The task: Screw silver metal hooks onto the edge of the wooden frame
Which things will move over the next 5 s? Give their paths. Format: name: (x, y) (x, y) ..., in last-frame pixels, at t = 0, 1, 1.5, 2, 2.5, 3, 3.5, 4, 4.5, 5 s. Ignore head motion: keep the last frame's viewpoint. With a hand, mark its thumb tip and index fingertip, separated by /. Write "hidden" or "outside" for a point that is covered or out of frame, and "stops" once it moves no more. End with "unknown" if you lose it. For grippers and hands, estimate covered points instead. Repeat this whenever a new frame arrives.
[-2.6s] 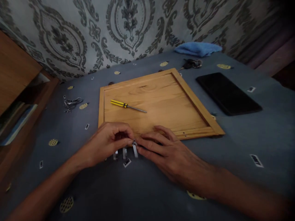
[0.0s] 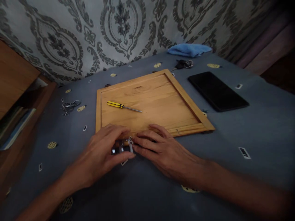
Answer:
left hand: (132, 151)/(130, 133) (134, 155)/(130, 129) (135, 156)/(131, 136) (135, 156)/(133, 141) (136, 156)/(134, 142) (135, 155)/(132, 141) (135, 154)/(134, 141) (134, 154)/(133, 140) (134, 154)/(131, 142) (105, 105)/(111, 102)

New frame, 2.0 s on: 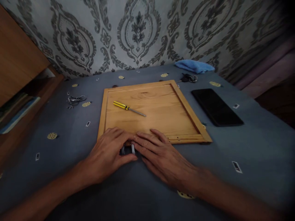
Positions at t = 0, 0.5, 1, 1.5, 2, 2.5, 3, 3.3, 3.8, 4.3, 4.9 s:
yellow and black screwdriver: (127, 108) (127, 108) (127, 108) (127, 108) (127, 108) (127, 108) (127, 108) (127, 108) (111, 111) (130, 124) (132, 126)
left hand: (135, 157)/(135, 142) (136, 157)/(137, 143) (135, 156)/(135, 142) (135, 155)/(136, 142) (134, 155)/(135, 141) (135, 155)/(133, 143) (111, 104)/(117, 102) (114, 107)/(118, 106) (115, 94)/(114, 92) (135, 109)/(130, 107) (134, 113)/(134, 109)

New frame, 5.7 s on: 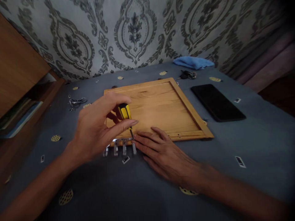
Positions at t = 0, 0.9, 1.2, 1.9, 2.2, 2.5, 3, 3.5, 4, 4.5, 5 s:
left hand: (135, 118)/(136, 105) (130, 114)/(129, 99) (129, 115)/(132, 101) (133, 118)/(134, 106) (132, 117)/(134, 104) (130, 119)/(134, 105) (128, 119)/(133, 105) (128, 118)/(133, 102) (134, 121)/(136, 106) stops

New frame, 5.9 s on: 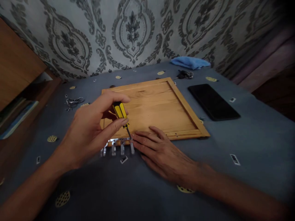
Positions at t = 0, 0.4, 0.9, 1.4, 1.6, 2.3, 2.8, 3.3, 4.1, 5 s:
yellow and black screwdriver: (124, 122) (127, 124) (127, 125) (127, 123) (127, 123) (129, 125) (129, 125) (128, 123) (130, 128) (127, 127)
left hand: (125, 119)/(131, 103) (130, 120)/(134, 106) (131, 123)/(135, 107) (126, 121)/(132, 103) (127, 122)/(134, 105) (132, 123)/(137, 108) (131, 122)/(136, 108) (128, 122)/(136, 106) (134, 124)/(136, 108) (128, 125)/(135, 112)

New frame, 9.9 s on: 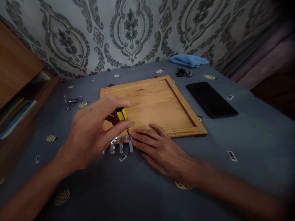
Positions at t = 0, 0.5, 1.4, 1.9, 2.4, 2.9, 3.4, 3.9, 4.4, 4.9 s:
left hand: (130, 121)/(134, 109) (133, 122)/(136, 111) (127, 122)/(134, 109) (130, 122)/(133, 110) (131, 121)/(134, 109) (126, 118)/(129, 105) (129, 122)/(138, 112) (130, 123)/(137, 111) (131, 125)/(139, 113) (127, 122)/(134, 109)

